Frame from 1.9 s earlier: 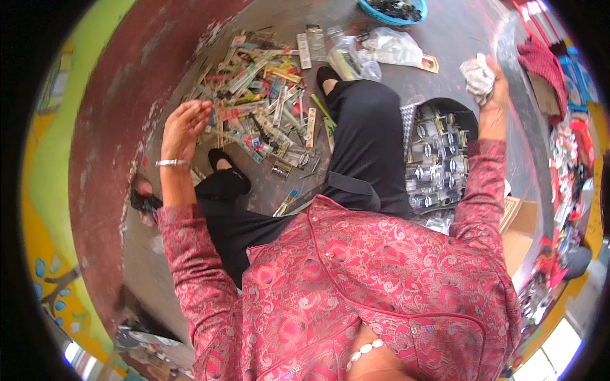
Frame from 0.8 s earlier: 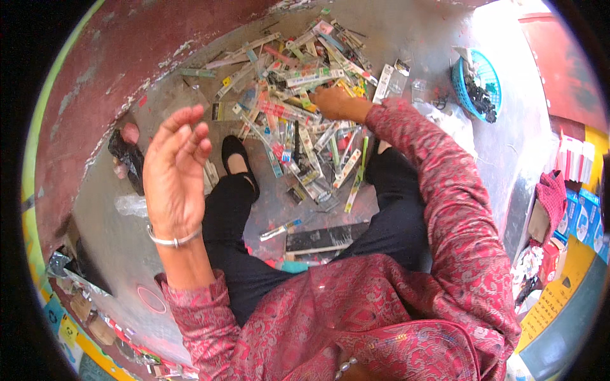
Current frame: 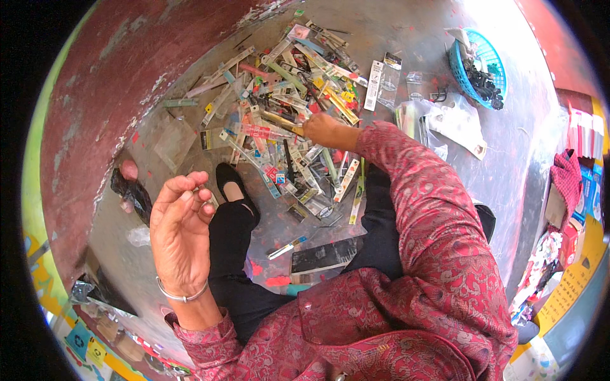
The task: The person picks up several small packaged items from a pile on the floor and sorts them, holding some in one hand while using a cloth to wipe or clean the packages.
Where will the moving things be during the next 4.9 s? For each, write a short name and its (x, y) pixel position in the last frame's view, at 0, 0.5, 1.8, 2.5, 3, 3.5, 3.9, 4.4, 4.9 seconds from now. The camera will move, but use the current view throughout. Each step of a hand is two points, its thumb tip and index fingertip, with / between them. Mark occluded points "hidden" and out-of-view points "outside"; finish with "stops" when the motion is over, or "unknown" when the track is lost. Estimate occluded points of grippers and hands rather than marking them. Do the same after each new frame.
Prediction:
crumpled white cloth: hidden hidden (284, 180) (327, 154) (323, 137) (305, 164) (286, 193) (328, 172) (318, 182)
bunch of slim packets with white and green labels: hidden hidden (253, 175) (262, 182) (260, 181) (259, 188) (261, 199) (279, 152) (267, 201)
left hand: (183, 195)/(187, 179) (194, 193)/(198, 180) (262, 183)/(271, 177) (263, 168)/(276, 168) (264, 165)/(271, 175) (246, 171)/(264, 173) (247, 166)/(264, 175) (248, 160)/(257, 152) (262, 181)/(257, 164)
right hand: (314, 136)/(312, 130) (351, 96)/(349, 97) (253, 160)/(256, 160) (280, 134)/(275, 131) (286, 115)/(284, 115) (283, 202)/(269, 194) (288, 185)/(288, 173) (287, 144)/(280, 143) (290, 206)/(272, 202)

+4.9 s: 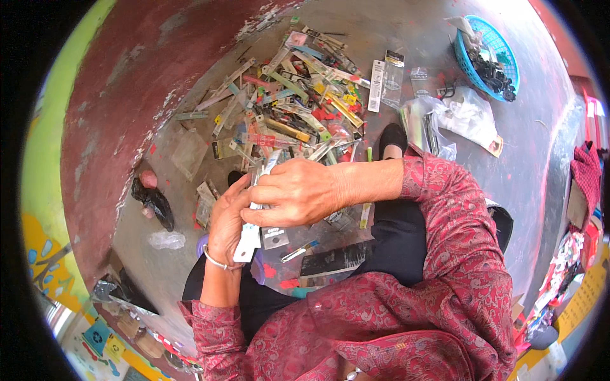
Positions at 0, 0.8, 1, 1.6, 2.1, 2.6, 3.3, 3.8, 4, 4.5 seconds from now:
crumpled white cloth: (299, 191) (281, 208) (283, 225) hidden hidden hidden hidden hidden hidden hidden
bunch of slim packets with white and green labels: (255, 210) (250, 164) (249, 176) (208, 203) (210, 194) (196, 196) (198, 194) stops
yellow and black packet: (288, 130) (288, 130) (288, 130) (288, 130) (275, 141) (275, 153) stops
left hand: (253, 191)/(252, 174) (224, 182)/(240, 182) (258, 206)/(263, 185) (228, 199)/(232, 186) (235, 198)/(241, 189) (219, 193)/(223, 183) (219, 191)/(224, 183) (225, 193)/(229, 184) stops
right hand: (273, 215)/(254, 212) (257, 184)/(252, 171) (253, 195)/(251, 190) (306, 109)/(309, 107) (299, 163)/(300, 160) (316, 116)/(318, 114) (318, 112)/(321, 109) (313, 158)/(313, 155) (314, 115)/(316, 113) (312, 137)/(313, 135)

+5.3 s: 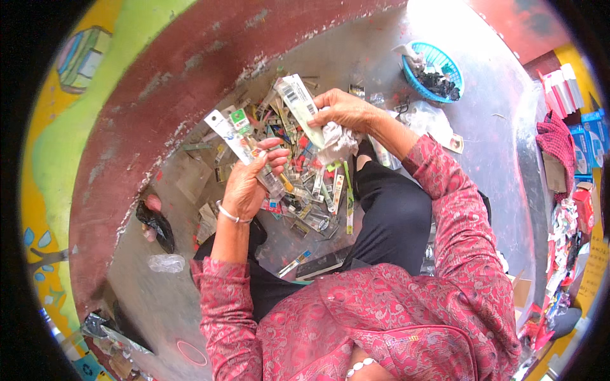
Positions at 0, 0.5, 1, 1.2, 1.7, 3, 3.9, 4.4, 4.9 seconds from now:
crumpled white cloth: (337, 143) (298, 168) (306, 154) (306, 156) hidden hidden (303, 195) (293, 178) (301, 186)
bunch of slim packets with white and green labels: (246, 148) (235, 130) (220, 136) (223, 132) (209, 135) (230, 137) (206, 141) (223, 145) (233, 156)
long light-green refill packet: (305, 112) (260, 122) (243, 141) (248, 139) (229, 142) (254, 159) (265, 138) (242, 138) (256, 150)
white refill packet with black print: hidden (276, 107) (284, 95) (284, 98) (251, 137) (239, 147) (260, 132) (274, 123) (263, 136)
left hand: (266, 152)/(275, 141) (270, 148)/(274, 134) (243, 139)/(255, 135) (248, 141)/(259, 131) (236, 133)/(243, 132) (249, 146)/(264, 139) (234, 140)/(244, 142) (245, 139)/(260, 135) (246, 140)/(265, 133)
right hand: (311, 123)/(304, 121) (272, 128)/(274, 137) (282, 102)/(280, 110) (278, 112)/(280, 122) (279, 154)/(281, 148) (275, 146)/(253, 137) (277, 170)/(279, 165) (271, 140)/(268, 144) (270, 143)/(277, 149)

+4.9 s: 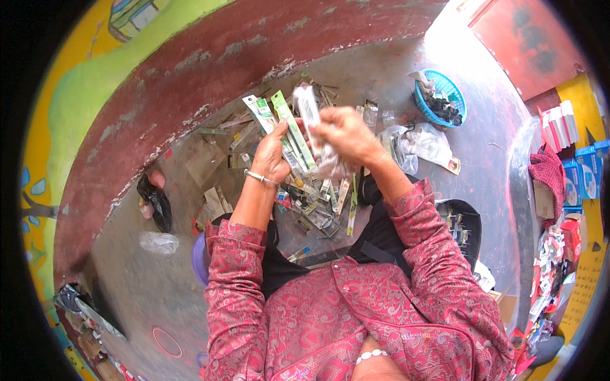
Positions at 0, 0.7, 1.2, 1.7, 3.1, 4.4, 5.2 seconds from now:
crumpled white cloth: (334, 164) (335, 183) (348, 153) (338, 145) (338, 146) (348, 135) (361, 104)
bunch of slim packets with white and green labels: (272, 131) (273, 126) (286, 121) (303, 125) (312, 130) (325, 132) (321, 139)
long light-green refill packet: (294, 130) (293, 127) (306, 122) (317, 120) (328, 114) hidden hidden
white refill packet with black print: (309, 116) (302, 139) (309, 144) (314, 158) (321, 170) hidden (325, 135)
left hand: (287, 120)/(304, 118) (286, 120)/(307, 117) (312, 134)/(317, 129) (321, 144)/(324, 137) (322, 137)/(337, 143) (333, 151)/(334, 153) (325, 166)/(326, 140)
right hand: (315, 122)/(317, 130) (309, 150)/(314, 158) (320, 112)/(325, 129) (328, 117)/(329, 107) (332, 114)/(329, 106) (337, 93)/(338, 93) (376, 74)/(377, 75)

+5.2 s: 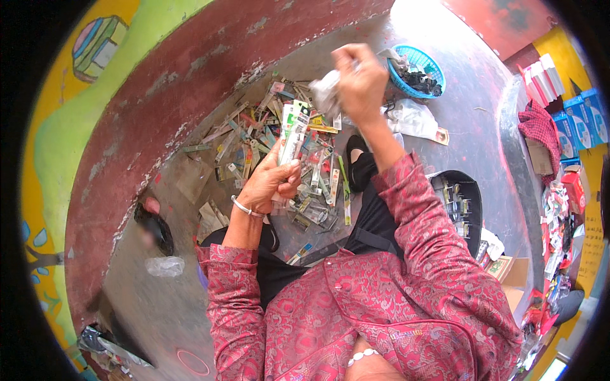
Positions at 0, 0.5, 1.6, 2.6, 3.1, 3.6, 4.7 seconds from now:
crumpled white cloth: (326, 93) (334, 107) hidden (313, 153) (314, 148) (311, 158) (320, 113)
bunch of slim packets with white and green labels: (293, 136) (280, 127) (289, 149) (275, 135) (280, 139) (281, 145) (285, 147)
long light-green refill packet: hidden hidden hidden (277, 127) (288, 118) (272, 129) (292, 142)
white refill packet with black print: (296, 131) (284, 124) hidden hidden hidden hidden hidden
left hand: (300, 163)/(299, 136) (291, 155)/(295, 134) (305, 164)/(309, 155) (291, 149)/(296, 142) (275, 137)/(298, 135) (291, 153)/(302, 143) (292, 147)/(300, 147)
right hand: (336, 59)/(337, 60) (330, 62)/(328, 77) (282, 107)/(278, 98) (289, 109)/(294, 119) (284, 123)/(280, 119) (280, 128)/(283, 130) (312, 82)/(314, 77)

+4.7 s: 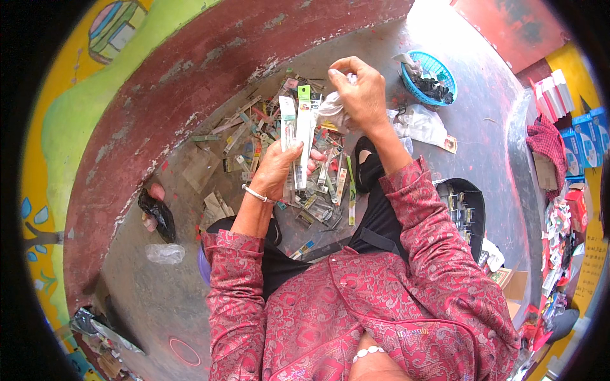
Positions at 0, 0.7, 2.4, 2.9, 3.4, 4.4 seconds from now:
crumpled white cloth: (334, 110) (329, 160) hidden (281, 162) (324, 111) (343, 103)
bunch of slim packets with white and green labels: (296, 140) (265, 130) (250, 130) (265, 119) (311, 95) (293, 126)
long light-green refill packet: (304, 136) (271, 123) (246, 119) (256, 110) hidden hidden
left hand: (304, 141)/(311, 142) (275, 124)/(283, 116) (220, 110)/(232, 103) (225, 110)/(232, 101) (286, 130)/(276, 88) (307, 142)/(313, 128)
right hand: (328, 79)/(330, 74) (298, 118)/(306, 134) (285, 132)/(289, 130) (267, 122)/(257, 125) (316, 74)/(314, 78) (354, 57)/(343, 72)

